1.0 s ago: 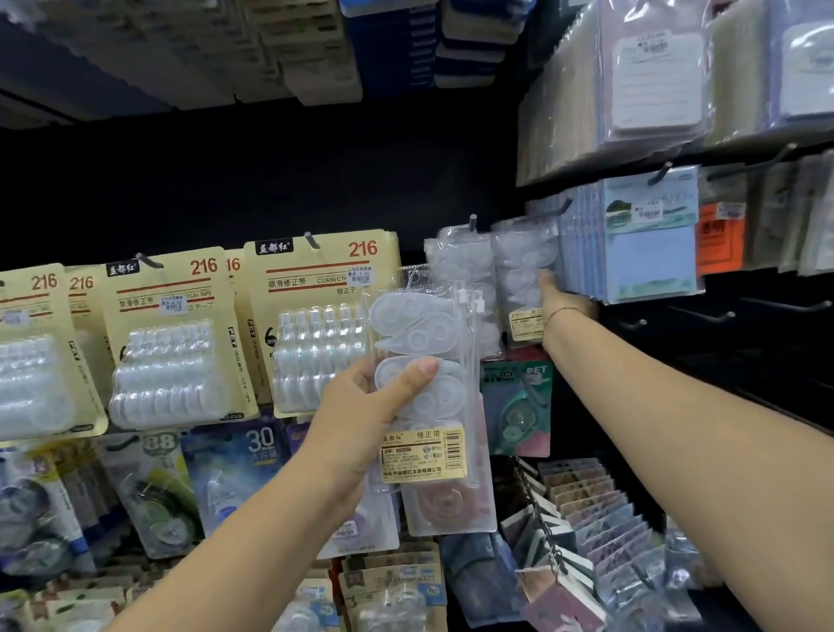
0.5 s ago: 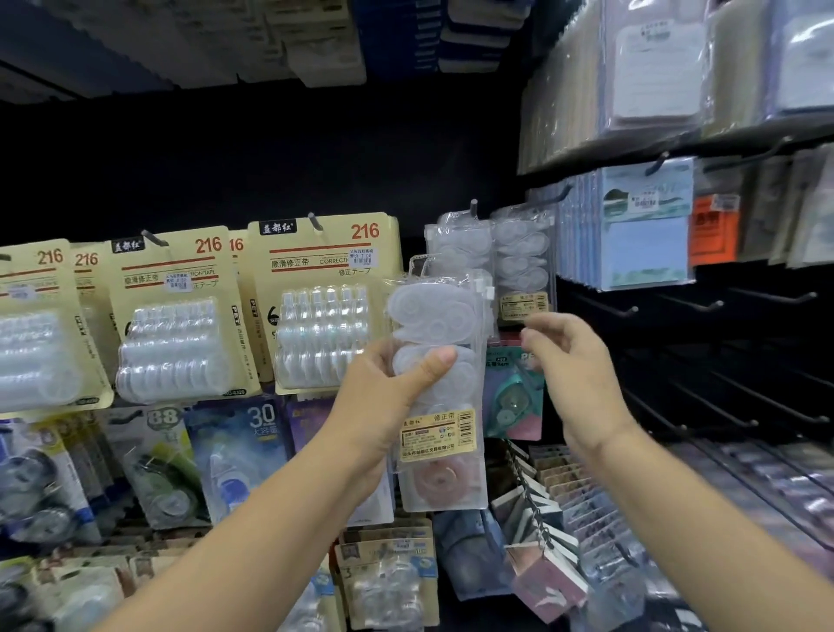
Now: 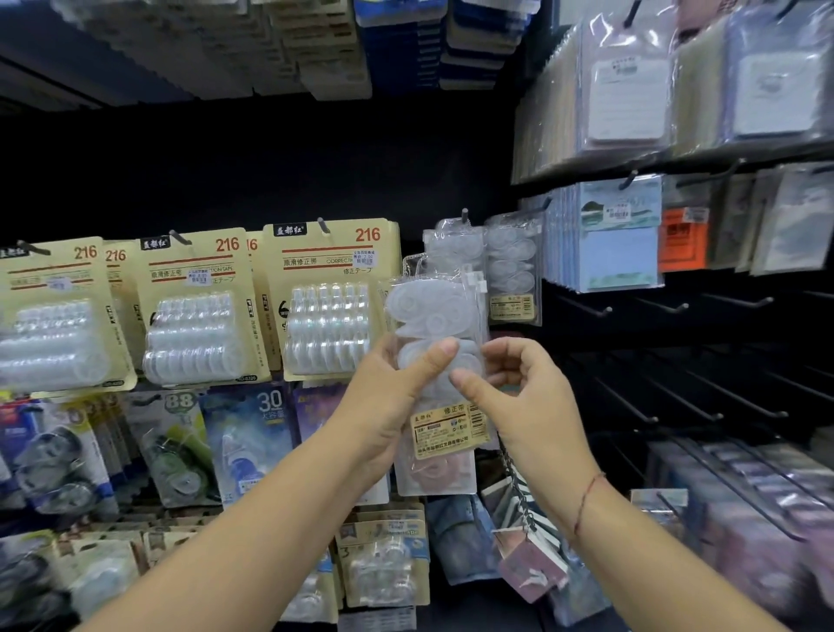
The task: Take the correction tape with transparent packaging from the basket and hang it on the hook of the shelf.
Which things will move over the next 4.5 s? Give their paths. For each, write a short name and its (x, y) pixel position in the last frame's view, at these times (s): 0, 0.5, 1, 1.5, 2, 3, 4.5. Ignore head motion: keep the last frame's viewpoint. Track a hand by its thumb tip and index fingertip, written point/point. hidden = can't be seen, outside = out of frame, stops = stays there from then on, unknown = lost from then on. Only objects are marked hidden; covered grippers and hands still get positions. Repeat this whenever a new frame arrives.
clear correction tape pack with yellow label: (442, 362) (478, 344) (556, 269) (550, 278) (517, 272) (515, 251) hidden
clear correction tape pack with yellow label: hidden (416, 358) (422, 373) (414, 368) (406, 354) (571, 271) (512, 273)
left hand: (458, 346)/(442, 331) (440, 325)/(449, 331) (424, 341)/(430, 334) (413, 338)/(420, 335) (408, 324)/(413, 326) (498, 217)/(462, 178) (483, 240)/(471, 204)
right hand: (449, 372)/(479, 349) (485, 348)/(489, 346) (572, 254)/(586, 255) (562, 267)/(566, 280) (529, 271)/(530, 306) (580, 248)/(587, 296) (518, 277)/(522, 310)

